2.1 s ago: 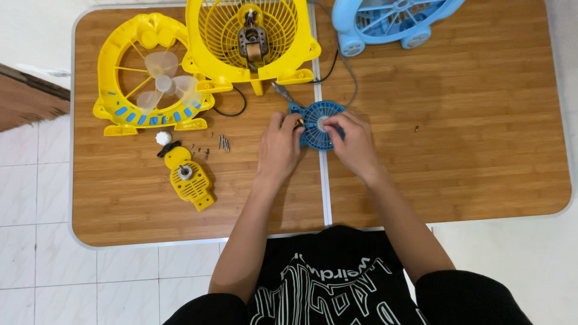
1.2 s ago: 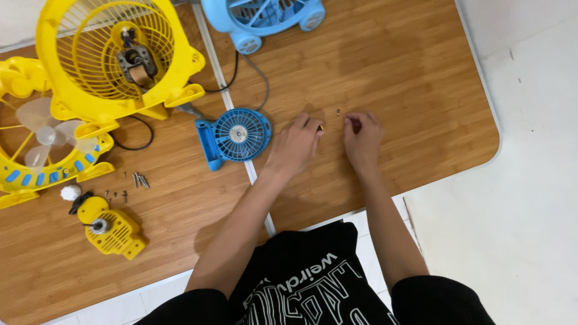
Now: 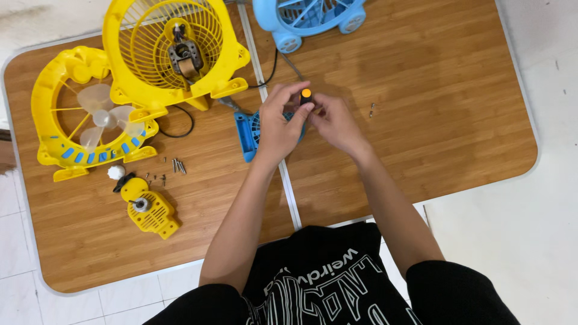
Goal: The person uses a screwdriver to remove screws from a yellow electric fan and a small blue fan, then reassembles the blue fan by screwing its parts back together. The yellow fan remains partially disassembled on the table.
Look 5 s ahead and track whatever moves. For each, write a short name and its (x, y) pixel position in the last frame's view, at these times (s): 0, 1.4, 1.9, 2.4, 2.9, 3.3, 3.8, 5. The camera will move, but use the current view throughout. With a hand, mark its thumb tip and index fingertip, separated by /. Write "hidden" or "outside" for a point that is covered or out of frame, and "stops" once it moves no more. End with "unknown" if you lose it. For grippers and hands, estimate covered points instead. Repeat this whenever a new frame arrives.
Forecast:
black and orange screwdriver: (306, 98) (296, 103) (302, 103) (296, 108) (295, 103) (298, 102) stops
left hand: (309, 107)/(308, 85) (285, 114)/(287, 96) (288, 112)/(292, 94) (289, 110)/(293, 90) (296, 106)/(300, 90) (300, 107)/(302, 90) (304, 107)/(303, 90) (297, 106)/(290, 91)

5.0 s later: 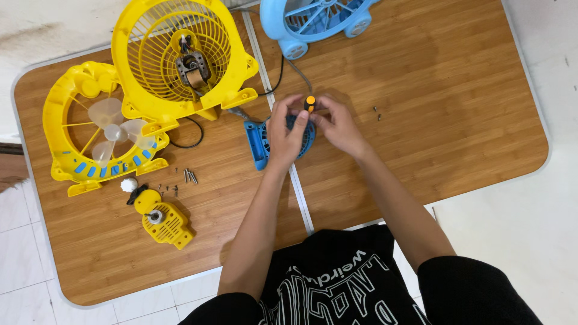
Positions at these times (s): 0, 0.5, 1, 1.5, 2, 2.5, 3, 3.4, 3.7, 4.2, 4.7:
black and orange screwdriver: (310, 106) (306, 107) (305, 107) (300, 113) (304, 109) (298, 111) (295, 111) (291, 111) (289, 111) (285, 110) (283, 110)
left hand: (308, 112)/(301, 97) (311, 116)/(301, 104) (308, 114)/(306, 97) (315, 119)/(297, 108) (307, 116)/(302, 101) (307, 118)/(303, 104) (305, 116)/(299, 105) (301, 115)/(296, 104) (299, 115)/(293, 104) (295, 113)/(288, 102) (294, 114)/(287, 103)

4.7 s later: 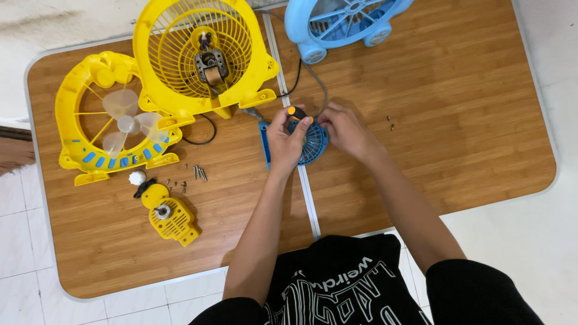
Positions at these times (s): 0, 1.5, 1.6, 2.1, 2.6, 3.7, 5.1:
black and orange screwdriver: (299, 114) (298, 115) (298, 115) (298, 115) (298, 116) (298, 115) (370, 115)
small metal screw: hidden hidden hidden hidden hidden (320, 124) (404, 117)
left hand: (309, 119)/(303, 108) (308, 119)/(302, 108) (308, 119)/(302, 109) (307, 119)/(302, 108) (308, 119)/(302, 109) (308, 120)/(302, 108) (377, 123)/(373, 109)
right hand: (324, 124)/(321, 121) (323, 127)/(320, 123) (325, 129)/(321, 123) (324, 127)/(320, 121) (324, 127)/(322, 122) (324, 127)/(324, 121) (404, 116)/(415, 117)

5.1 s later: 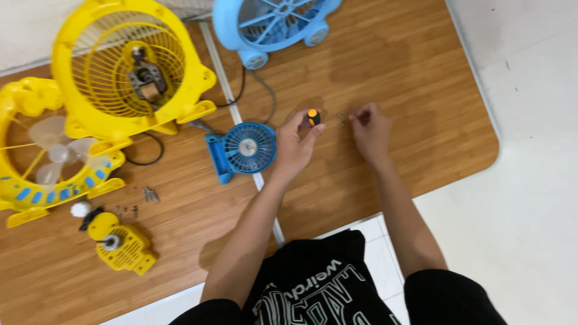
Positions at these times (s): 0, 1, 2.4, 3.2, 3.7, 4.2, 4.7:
black and orange screwdriver: (314, 118) (284, 116) (278, 134) stops
small metal screw: (350, 116) hidden (338, 118) stops
left hand: (321, 125)/(316, 112) (295, 124)/(288, 111) (268, 136)/(270, 126) (275, 139)/(277, 121) (279, 143)/(277, 127) stops
right hand: (351, 115)/(361, 115) (328, 118)/(328, 114) (277, 145)/(273, 135) (277, 144)/(271, 134) (277, 145)/(270, 137) (279, 144)/(277, 135) (275, 142)/(275, 135)

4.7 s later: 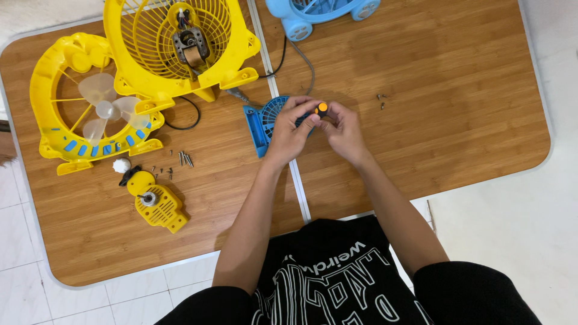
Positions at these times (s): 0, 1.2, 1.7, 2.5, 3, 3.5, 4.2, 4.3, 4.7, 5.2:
left hand: (319, 117)/(321, 104) (318, 119)/(315, 104) (319, 120)/(317, 103) (316, 118)/(319, 102) (323, 122)/(308, 109) (314, 122)/(311, 105) (314, 118)/(317, 96) (312, 115)/(315, 100) (315, 119)/(315, 97) (316, 120)/(311, 103)

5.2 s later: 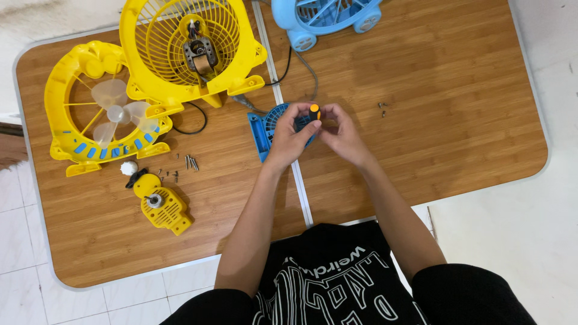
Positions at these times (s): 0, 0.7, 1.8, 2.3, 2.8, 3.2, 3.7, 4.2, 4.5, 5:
black and orange screwdriver: (314, 114) (316, 113) (308, 111) (307, 111) (305, 112) (304, 112) (302, 111) (315, 104) (351, 102) (372, 107)
small metal screw: hidden hidden hidden hidden (313, 131) (315, 132) (318, 126) (359, 114) (394, 108) (391, 105)
left hand: (319, 124)/(314, 108) (315, 121)/(317, 105) (312, 121)/(312, 108) (312, 120)/(310, 108) (311, 122)/(308, 110) (309, 122)/(307, 110) (307, 120)/(305, 108) (318, 116)/(316, 106) (351, 113)/(348, 100) (372, 118)/(369, 109)
right hand: (317, 130)/(316, 115) (318, 125)/(313, 119) (318, 135)/(318, 124) (317, 133)/(316, 127) (316, 133)/(315, 130) (316, 135)/(319, 132) (319, 129)/(328, 128) (362, 117)/(371, 121) (397, 109)/(405, 113) (392, 105)/(402, 108)

